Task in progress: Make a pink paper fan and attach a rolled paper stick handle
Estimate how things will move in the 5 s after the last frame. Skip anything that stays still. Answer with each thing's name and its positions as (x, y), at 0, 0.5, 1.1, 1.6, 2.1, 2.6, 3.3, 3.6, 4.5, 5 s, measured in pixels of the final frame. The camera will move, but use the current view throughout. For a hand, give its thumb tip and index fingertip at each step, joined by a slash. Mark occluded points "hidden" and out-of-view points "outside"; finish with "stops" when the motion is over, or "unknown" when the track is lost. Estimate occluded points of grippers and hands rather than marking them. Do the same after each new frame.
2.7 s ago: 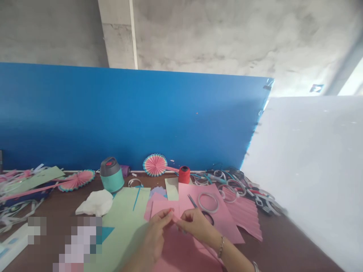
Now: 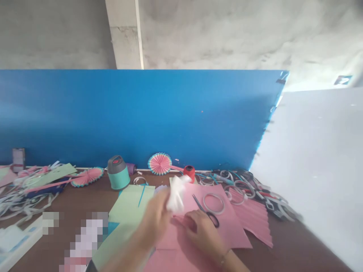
crumpled white tissue: (178, 193) (148, 178) stops
pink pleated paper fan with one handle: hidden (182, 212) (180, 223) (179, 209) (183, 204) (180, 210) (153, 200) stops
flat pink paper sheet: (218, 215) (218, 215) (218, 215) (218, 215) (218, 215) (218, 215) (218, 215) (213, 214) (197, 215) (192, 204)
left hand: (168, 208)/(171, 198) (177, 221)/(180, 207) (176, 224)/(175, 227) (171, 212)/(169, 212) (173, 215)/(170, 200) (174, 227)/(181, 216) (177, 231)/(186, 223) (174, 232)/(186, 222) (174, 236)/(185, 238) (164, 202)/(167, 204)

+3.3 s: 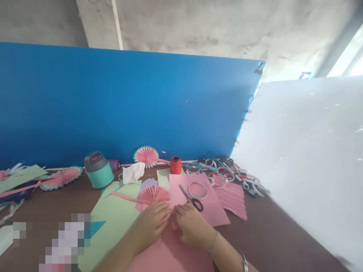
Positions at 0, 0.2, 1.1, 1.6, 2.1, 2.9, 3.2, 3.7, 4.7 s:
flat pink paper sheet: (199, 200) (197, 200) (182, 203) (176, 195) (171, 204) (174, 205) (174, 201) (174, 196) (175, 197)
left hand: (165, 219)/(173, 210) (162, 221)/(173, 210) (162, 224)/(172, 225) (151, 194)/(153, 196) (150, 217)/(153, 200) (157, 236)/(159, 234) (155, 231)/(155, 237) (150, 229)/(150, 236) (148, 239)/(176, 231)
right hand: (181, 232)/(177, 225) (179, 226)/(174, 220) (194, 197)/(190, 193) (184, 214)/(180, 191) (195, 210)/(182, 204) (193, 227)/(190, 230) (194, 226)/(197, 232) (200, 225)/(200, 231) (194, 234)/(179, 232)

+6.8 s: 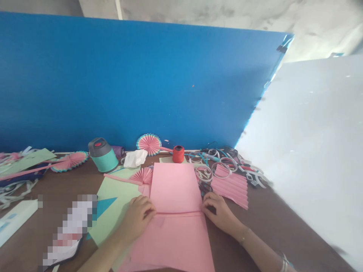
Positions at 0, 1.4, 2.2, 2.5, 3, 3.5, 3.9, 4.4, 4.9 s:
left hand: (155, 211)/(153, 217) (167, 212)/(168, 217) (163, 206)/(166, 210) (159, 218)/(166, 219) (148, 225)/(161, 211) (141, 221)/(152, 220) (151, 217)/(158, 219) (151, 211)/(158, 215) (153, 204)/(158, 207)
right hand: (204, 207)/(205, 212) (180, 209)/(182, 213) (182, 204)/(182, 207) (179, 209)/(183, 214) (194, 214)/(186, 210) (198, 207)/(196, 213) (196, 207)/(195, 210) (191, 204)/(189, 207) (187, 198)/(187, 203)

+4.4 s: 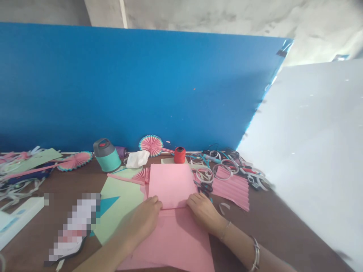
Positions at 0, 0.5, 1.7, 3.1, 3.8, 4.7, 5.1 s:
left hand: (153, 211)/(160, 215) (155, 204)/(160, 208) (143, 219)/(154, 214) (154, 204)/(161, 209) (155, 216)/(163, 207) (141, 218)/(151, 216) (159, 208)/(163, 208)
right hand: (192, 205)/(190, 209) (189, 199)/(189, 204) (197, 207)/(194, 211) (192, 199)/(193, 203) (189, 208)/(181, 202) (199, 202)/(197, 203) (190, 203)/(191, 207)

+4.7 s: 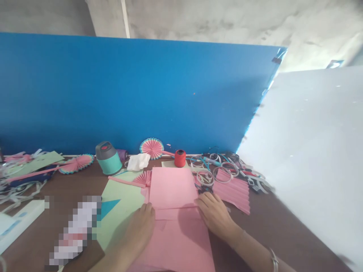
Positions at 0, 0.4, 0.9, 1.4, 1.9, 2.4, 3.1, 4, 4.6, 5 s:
flat pink paper sheet: (172, 188) (172, 188) (172, 187) (172, 187) (172, 187) (172, 188) (169, 190) (155, 170) (146, 169) (152, 176)
black-handled scissors: (204, 190) (204, 190) (204, 190) (204, 190) (204, 190) (204, 190) (204, 190) (196, 190) (190, 206) (180, 206)
left hand: (142, 221)/(151, 219) (160, 211)/(164, 211) (161, 205)/(164, 210) (160, 209)/(169, 205) (165, 219)/(170, 205) (160, 229)/(154, 208) (171, 197)/(171, 207) (155, 186)/(155, 189) (146, 180)/(146, 179) (150, 183)/(152, 181)
right hand: (200, 205)/(197, 206) (191, 206)/(192, 210) (193, 201)/(188, 204) (189, 205)/(189, 207) (184, 214)/(181, 209) (197, 213)/(194, 213) (187, 212)/(184, 215) (204, 196)/(199, 188) (197, 218)/(192, 211) (182, 218)/(177, 211)

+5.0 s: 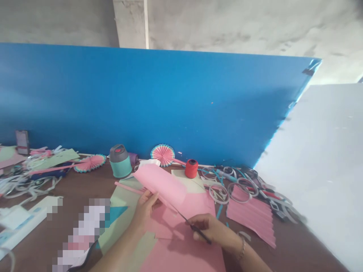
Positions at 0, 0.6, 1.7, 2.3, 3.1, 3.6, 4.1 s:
flat pink paper sheet: (162, 185) (163, 187) (164, 188) (165, 189) (168, 191) (170, 192) (173, 193)
left hand: (159, 192)/(161, 190) (162, 194)/(162, 191) (162, 195)/(162, 192) (162, 194)/(162, 192) (163, 196)/(164, 193) (164, 197)/(166, 194) (166, 198)/(168, 196)
right hand: (192, 239)/(185, 228) (190, 240)/(184, 232) (189, 240)/(184, 234) (189, 239)/(185, 235) (188, 240)/(184, 233) (187, 239)/(184, 236) (186, 238)/(182, 234)

